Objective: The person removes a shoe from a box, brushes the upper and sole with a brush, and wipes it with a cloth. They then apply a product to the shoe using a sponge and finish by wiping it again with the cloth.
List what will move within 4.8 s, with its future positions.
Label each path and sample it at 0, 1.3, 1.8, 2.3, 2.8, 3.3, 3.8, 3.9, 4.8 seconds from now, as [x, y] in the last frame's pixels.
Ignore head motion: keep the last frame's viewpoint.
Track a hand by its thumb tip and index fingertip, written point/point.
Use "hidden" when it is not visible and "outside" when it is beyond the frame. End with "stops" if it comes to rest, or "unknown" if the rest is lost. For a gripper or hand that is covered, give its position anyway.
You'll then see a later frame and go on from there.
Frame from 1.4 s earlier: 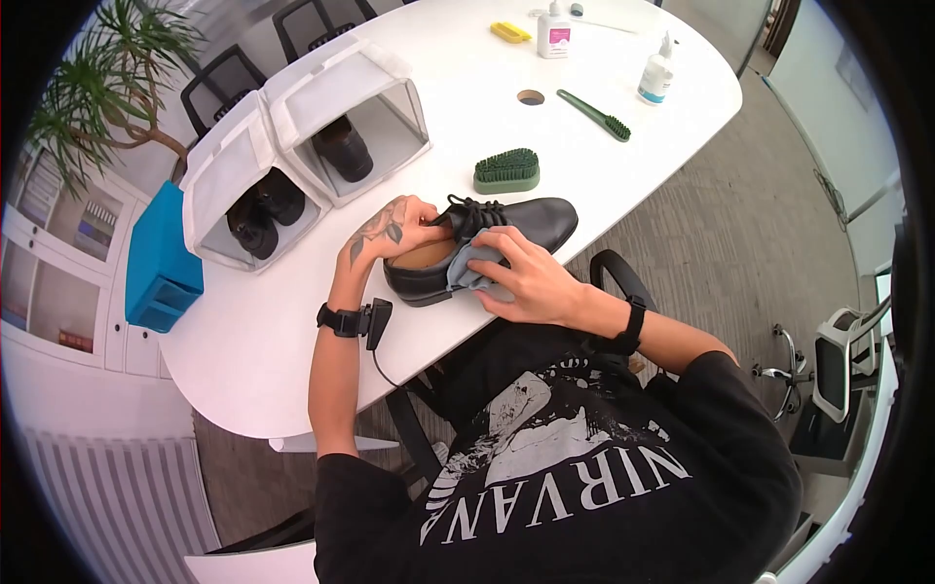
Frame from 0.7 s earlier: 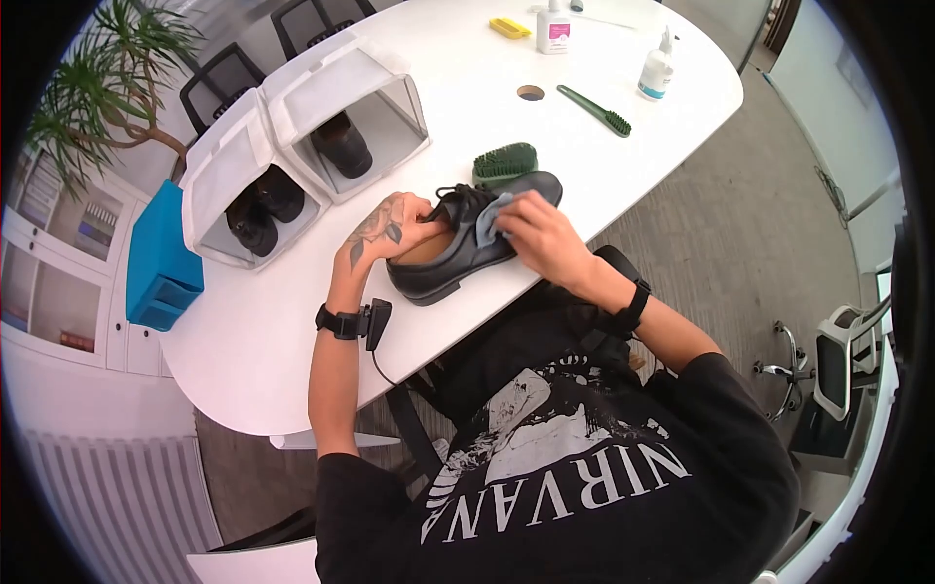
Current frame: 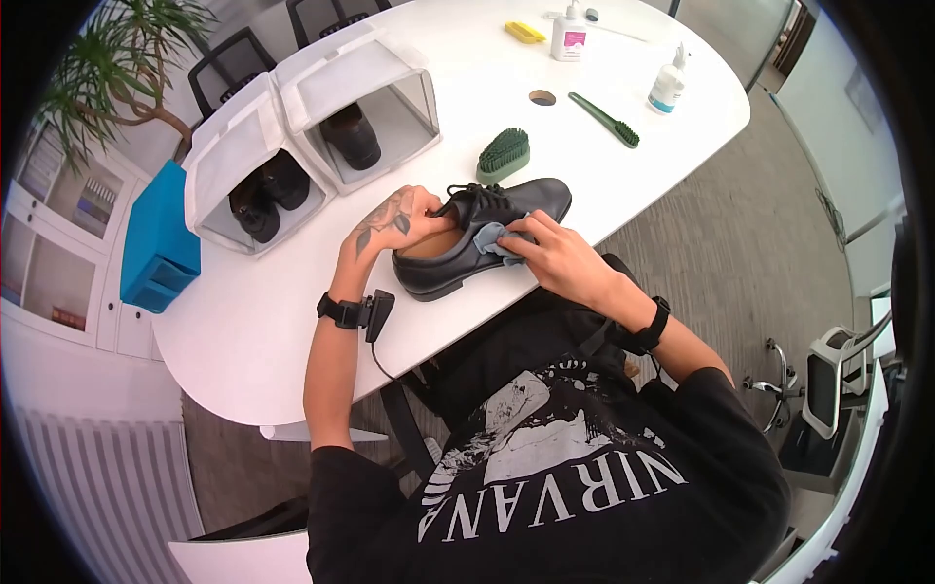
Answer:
black leather lace-up shoe: [476, 238] [482, 242] [483, 240] [450, 224] [421, 225] [424, 211] [422, 249] [421, 250] [443, 243]
grey-blue cloth: [498, 242] [533, 211] [531, 212] [497, 214] [418, 252] [388, 270] [418, 221] [415, 243] [418, 285]
left hand: [450, 221]/[427, 225] [424, 248]/[401, 255] [391, 240]/[390, 231] [408, 184]/[436, 166] [383, 192]/[380, 190] [408, 175]/[409, 186] [397, 181]/[419, 183] [398, 186]/[421, 189] [433, 180]/[432, 214]
right hand: [530, 257]/[504, 240] [559, 226]/[540, 207] [556, 231]/[536, 217] [523, 226]/[499, 212] [457, 256]/[427, 252] [432, 269]/[404, 264] [457, 226]/[435, 214] [458, 248]/[429, 241] [460, 288]/[433, 290]

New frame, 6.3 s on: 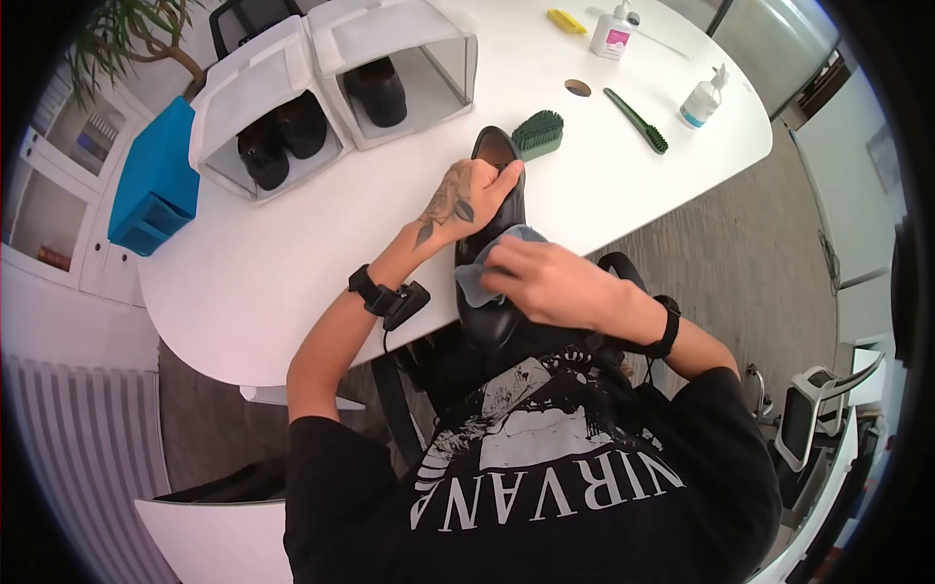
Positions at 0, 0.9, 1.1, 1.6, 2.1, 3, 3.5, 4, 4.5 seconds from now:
black leather lace-up shoe: [492, 228] [463, 226] [446, 221] [447, 219] [449, 218] [465, 220] [467, 224] [470, 230] [479, 232]
grey-blue cloth: [485, 270] [467, 194] [499, 171] [598, 157] stops
green oval shoe brush: [538, 134] [538, 134] [538, 134] [538, 134] [541, 140] [530, 140] [502, 131] [486, 146] [488, 129]
left hand: [523, 165]/[476, 196] [448, 146]/[452, 179] [432, 146]/[449, 167] [431, 146]/[446, 169] [432, 146]/[453, 165] [446, 145]/[462, 158] [447, 165]/[452, 145] [451, 172]/[456, 145] [459, 174]/[461, 150]
right hand: [516, 300]/[500, 282] [501, 215]/[475, 203] [539, 194]/[511, 179] [589, 153]/[570, 106] [557, 162]/[536, 122] [529, 129]/[535, 93] [496, 137]/[500, 101] [478, 154]/[485, 119] [495, 134]/[497, 96]

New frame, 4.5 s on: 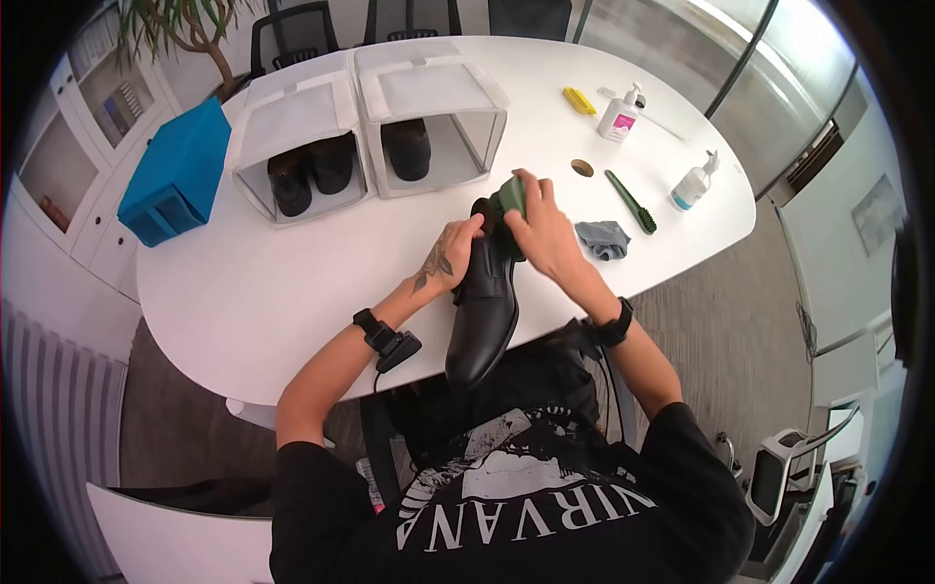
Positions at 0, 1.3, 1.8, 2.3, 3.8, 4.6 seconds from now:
black leather lace-up shoe: [484, 292] [477, 288] [476, 289] [476, 290] [478, 291] [472, 309]
green oval shoe brush: [508, 201] [516, 214] [519, 221] [524, 224] [506, 222] [473, 242]
left hand: [473, 237]/[479, 215] [463, 233]/[468, 214] [462, 232]/[466, 214] [462, 234]/[466, 213] [458, 222]/[480, 228] [464, 218]/[483, 234]
right hand: [514, 207]/[520, 172] [512, 222]/[512, 180] [516, 241]/[511, 179] [521, 250]/[508, 192] [496, 238]/[493, 201] [470, 267]/[459, 234]

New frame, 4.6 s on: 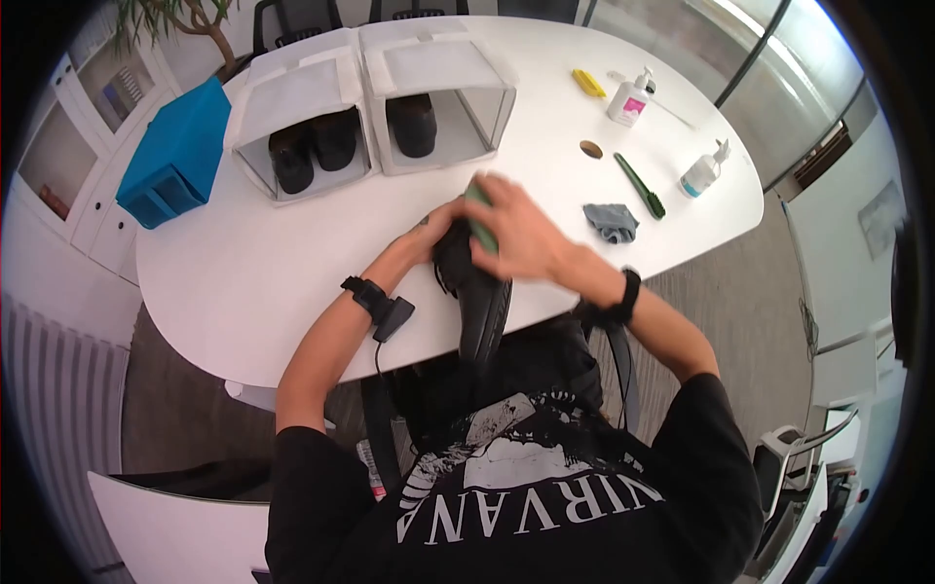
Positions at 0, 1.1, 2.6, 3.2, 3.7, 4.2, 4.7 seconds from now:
black leather lace-up shoe: [476, 289] [474, 266] [510, 264] [499, 242] [488, 250] stops
green oval shoe brush: [479, 219] [499, 244] [548, 312] [549, 223] [531, 218] [531, 251] [543, 236]
left hand: [470, 195]/[489, 213] [471, 178]/[477, 203] [510, 179]/[488, 212] [508, 196]/[485, 209] [524, 222]/[471, 232] [507, 224]/[495, 233] [514, 220]/[474, 235]
right hand: [475, 245]/[464, 210] [490, 260]/[484, 222] [548, 339]/[533, 303] [537, 245]/[539, 211] [520, 238]/[539, 187] [522, 272]/[534, 211] [538, 250]/[548, 196]

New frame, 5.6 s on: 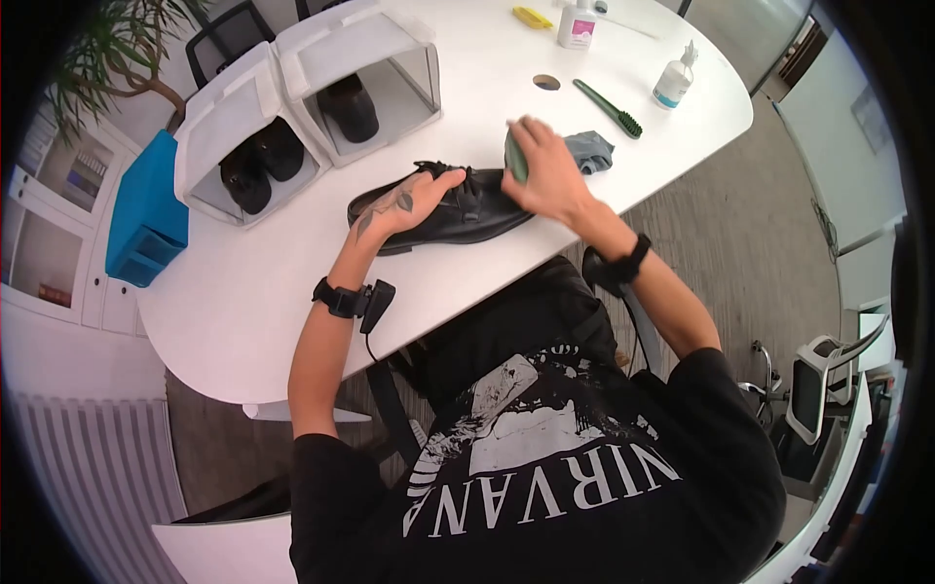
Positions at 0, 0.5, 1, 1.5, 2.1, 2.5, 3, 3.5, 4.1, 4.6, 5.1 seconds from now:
green oval shoe brush: [516, 158] [507, 206] [485, 164] [489, 179] [500, 213] [502, 218] [503, 199] [505, 174] [517, 169] [520, 173] [502, 201]
left hand: [465, 175]/[422, 198] [462, 175]/[430, 200] [453, 184]/[457, 184] [455, 182]/[453, 186] [459, 180]/[445, 191] [458, 178]/[442, 191] [460, 172]/[425, 198] [458, 173]/[424, 198] [465, 173]/[426, 198] [465, 173]/[424, 196] [459, 177]/[448, 189]
right hand: [508, 183]/[511, 129] [503, 223]/[502, 165] [478, 182]/[481, 127] [483, 199]/[482, 144] [495, 223]/[489, 165] [498, 231]/[489, 170] [500, 217]/[494, 159] [499, 190]/[500, 135] [508, 187]/[516, 133] [513, 190]/[519, 135] [494, 220]/[491, 160]

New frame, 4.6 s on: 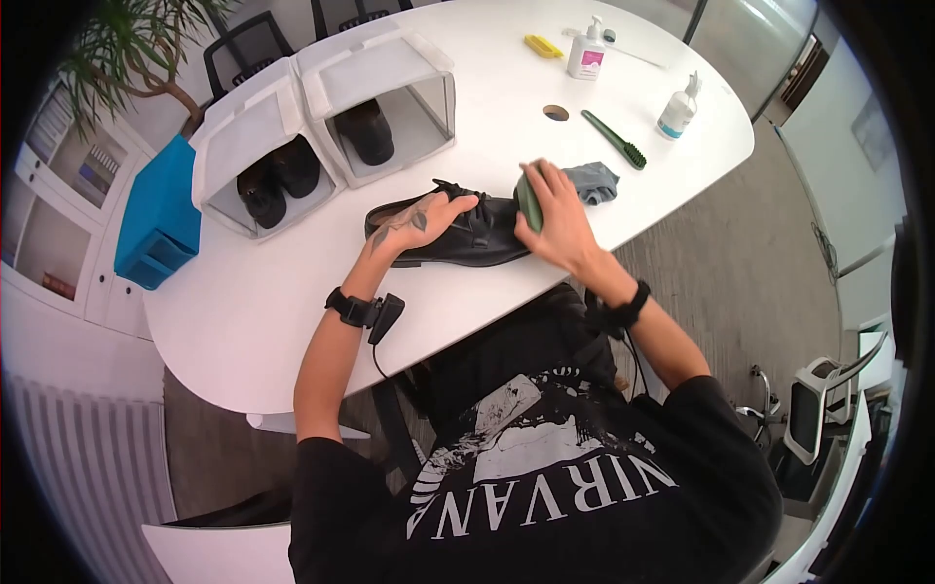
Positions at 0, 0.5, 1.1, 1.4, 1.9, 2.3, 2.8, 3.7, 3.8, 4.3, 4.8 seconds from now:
green oval shoe brush: [529, 201] [511, 228] [504, 212] [511, 246] [548, 218] [532, 202] [507, 183] [521, 222] [515, 241] [507, 186] [494, 213]
left hand: [476, 200]/[436, 220] [471, 203]/[459, 215] [473, 198]/[436, 224] [481, 201]/[444, 219] [478, 198]/[433, 219] [472, 198]/[436, 220] [470, 197]/[435, 223] [472, 202]/[434, 219] [475, 200]/[437, 217] [463, 207]/[457, 208] [472, 206]/[462, 211]
right hand: [521, 218]/[529, 165] [502, 246]/[502, 188] [498, 226]/[498, 173] [509, 258]/[503, 199] [543, 232]/[544, 181] [524, 217]/[529, 168] [499, 199]/[502, 153] [517, 239]/[513, 186] [513, 257]/[503, 205] [498, 202]/[503, 154] [489, 229]/[487, 176]

